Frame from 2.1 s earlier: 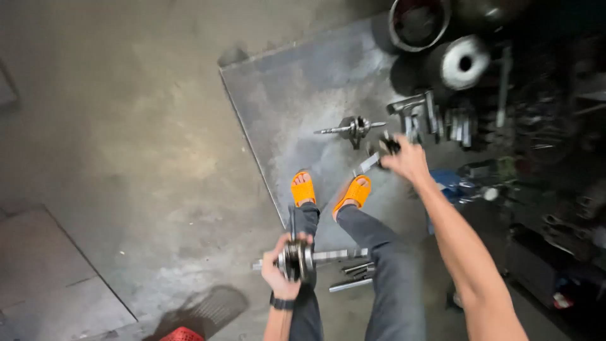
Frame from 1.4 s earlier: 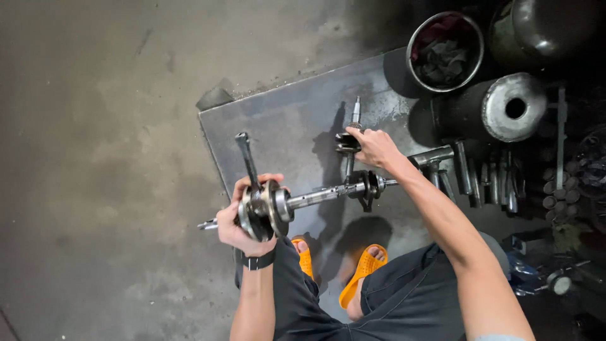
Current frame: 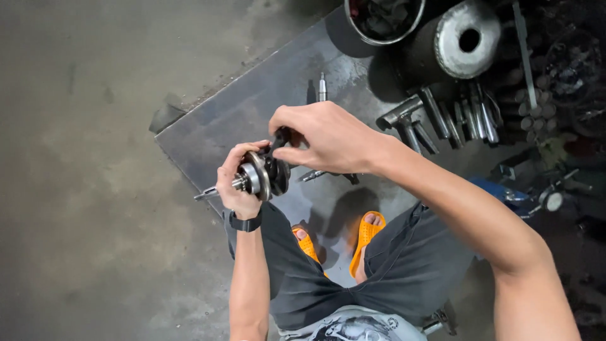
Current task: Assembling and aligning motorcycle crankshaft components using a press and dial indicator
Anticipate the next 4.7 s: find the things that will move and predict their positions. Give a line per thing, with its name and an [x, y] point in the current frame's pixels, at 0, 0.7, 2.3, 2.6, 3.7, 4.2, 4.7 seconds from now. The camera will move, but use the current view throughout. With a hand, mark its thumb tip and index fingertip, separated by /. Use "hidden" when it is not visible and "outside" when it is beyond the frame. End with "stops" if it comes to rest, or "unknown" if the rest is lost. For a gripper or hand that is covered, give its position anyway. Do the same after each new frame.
steel crankshaft with long shaft: [262, 176] [282, 128] [281, 146] stops
round metal block on dark base: hidden hidden [578, 327] [578, 327] outside outside hidden
left hand: [222, 162]/[260, 152] [150, 215]/[146, 189] [450, 184]/[454, 170] [442, 176]/[432, 170] unknown
right hand: [278, 152]/[274, 137] [279, 150]/[281, 155] [488, 268]/[489, 258] [520, 329]/[513, 328] outside outside [475, 272]/[475, 252]

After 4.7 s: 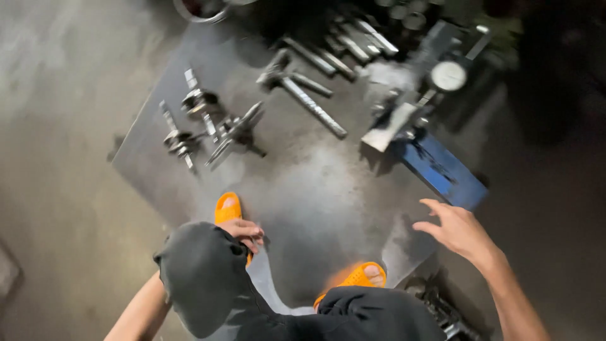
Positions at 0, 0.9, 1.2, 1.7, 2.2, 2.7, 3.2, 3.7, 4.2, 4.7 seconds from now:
crankshaft with brass-tinted web: [199, 102] [199, 102] [199, 102] [199, 102] [199, 102] [208, 107] [219, 102] [241, 107] stops
steel bowl with pale bottom: [202, 7] [202, 7] [202, 7] [202, 7] [202, 7] [202, 7] [202, 7] [202, 7] [202, 7] outside
left hand: [259, 237]/[260, 244] [231, 200]/[238, 199] [210, 182]/[218, 177] [177, 172]/[186, 167] [185, 186]/[194, 181] [180, 189]/[189, 185] [177, 203]/[186, 200] [188, 183]/[195, 180] [157, 68]/[156, 66] [216, 33]/[219, 29]
right hand: [415, 227]/[422, 203] [232, 92]/[234, 74] [200, 123]/[199, 109] [115, 77]/[123, 74] [201, 123]/[210, 119] [214, 109]/[218, 113] [210, 90]/[227, 89] [189, 72]/[202, 78] outside [447, 5]/outside

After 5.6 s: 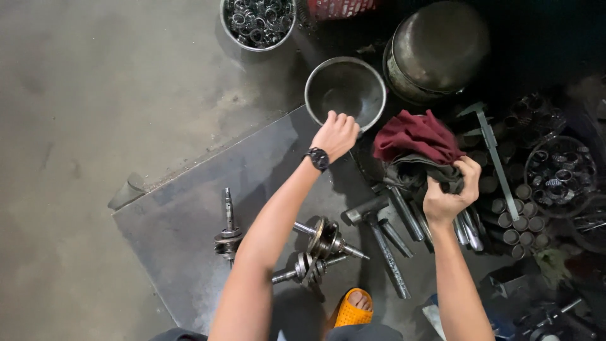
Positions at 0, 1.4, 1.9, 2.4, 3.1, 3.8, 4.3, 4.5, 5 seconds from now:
steel bowl with pale bottom: [346, 96] [276, 144] stops
shiny steel bowl: hidden [342, 95] [343, 92] [291, 76] [108, 217] [130, 227] stops
steel bowl: hidden hidden hidden [345, 95] [345, 95] [345, 95] [343, 95] [343, 95] [247, 67]
left hand: [352, 130]/[349, 131] [317, 147]/[323, 135] [339, 132]/[338, 128] [270, 91]/[271, 92] [143, 249]/[138, 250] [316, 147]/[316, 149] [337, 136]/[338, 130] [339, 131]/[339, 130] [255, 118]/[258, 122]
right hand: [438, 165]/[452, 165] [439, 166]/[448, 161] [439, 161]/[449, 160] [436, 169]/[447, 163] [437, 164]/[448, 151] [434, 167]/[449, 159] stops

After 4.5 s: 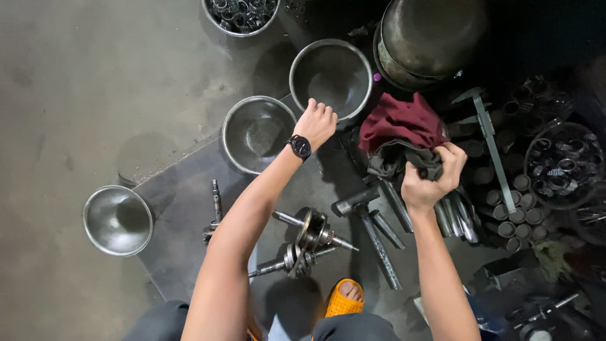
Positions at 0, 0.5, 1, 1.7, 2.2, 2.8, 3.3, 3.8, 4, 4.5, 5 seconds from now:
steel crankshaft with long shaft: [214, 230] [214, 230] [214, 230] [214, 230] [215, 237] [212, 275] [171, 193] [185, 177] [178, 180] [183, 184] [183, 184]
bunch of red and grey rags: [403, 135] [407, 133] [375, 51] [322, 107] stops
steel bowl: [330, 81] [217, 54] [65, 238] [96, 270] [154, 192] [185, 178] stops
left hand: [328, 120]/[327, 119] [229, 109]/[232, 113] [92, 276]/[96, 278] [118, 315]/[121, 309] [162, 230]/[161, 231] [188, 215]/[192, 221] [159, 313]/[158, 298] [161, 317]/[161, 308] [174, 296]/[172, 287] [219, 291]/[223, 282] [212, 295]/[214, 288]
right hand: [423, 153]/[433, 150] [419, 158]/[431, 150] [395, 56]/[409, 47] [254, 242]/[250, 222] [214, 241]/[218, 239] [196, 285]/[213, 288] [152, 197]/[163, 193] [165, 205]/[151, 204] [168, 209]/[166, 206] [306, 305]/[309, 294] [306, 301]/[312, 303]

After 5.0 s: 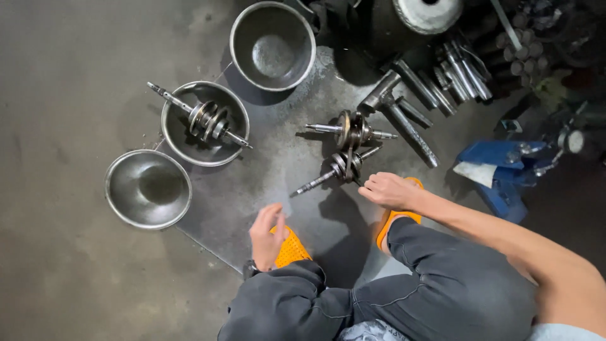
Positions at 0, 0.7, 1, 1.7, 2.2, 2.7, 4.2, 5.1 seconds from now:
crankshaft with brass-tinted web: [351, 131] [351, 131] [351, 131] [351, 131] [351, 131] [351, 131] [147, 190] [155, 185]
dark steel crankshaft: [346, 166] [344, 186] [300, 71] [275, 49] [286, 41] stops
left hand: [280, 216]/[281, 207] [254, 217]/[256, 209] [254, 242]/[257, 235] [258, 233]/[260, 227] [273, 206]/[275, 200] [281, 208]/[280, 201] [221, 291]/[221, 284] [243, 215]/[244, 208]
right hand: [366, 193]/[372, 193] [355, 191]/[364, 187] [307, 66]/[306, 68] [270, 43]/[276, 42] [335, 137]/[333, 136] [358, 174]/[357, 171] [111, 192]/[122, 189] [361, 148]/[365, 138]

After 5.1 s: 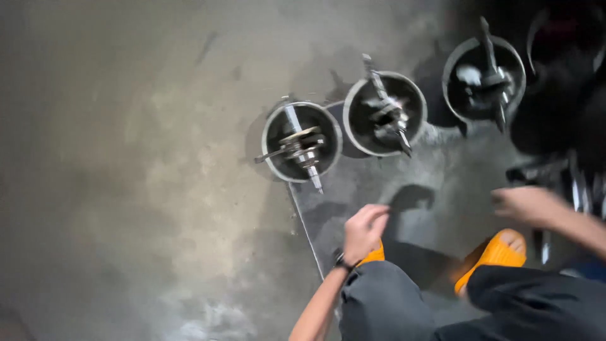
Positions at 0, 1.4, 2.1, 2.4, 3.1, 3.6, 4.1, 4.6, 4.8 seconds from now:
dark steel crankshaft: [495, 84] [495, 84] [495, 84] [495, 84] [495, 84] [495, 84] [495, 84] [516, 93] [587, 140]
blue crankshaft truing stand: hidden outside [592, 334] [593, 326] stops
left hand: [384, 216]/[387, 211] [591, 277]/[600, 265] [518, 257]/[517, 249] [560, 225]/[549, 211] [443, 236]/[444, 234] [406, 227]/[408, 225] [418, 230]/[420, 228] [453, 228]/[459, 228] [479, 230]/[489, 233]
right hand: [495, 214]/[502, 207] [568, 332]/[600, 322] outside outside [541, 148]/[546, 153] [465, 107]/[463, 105] [485, 86]/[485, 95] [555, 91]/[559, 94] outside

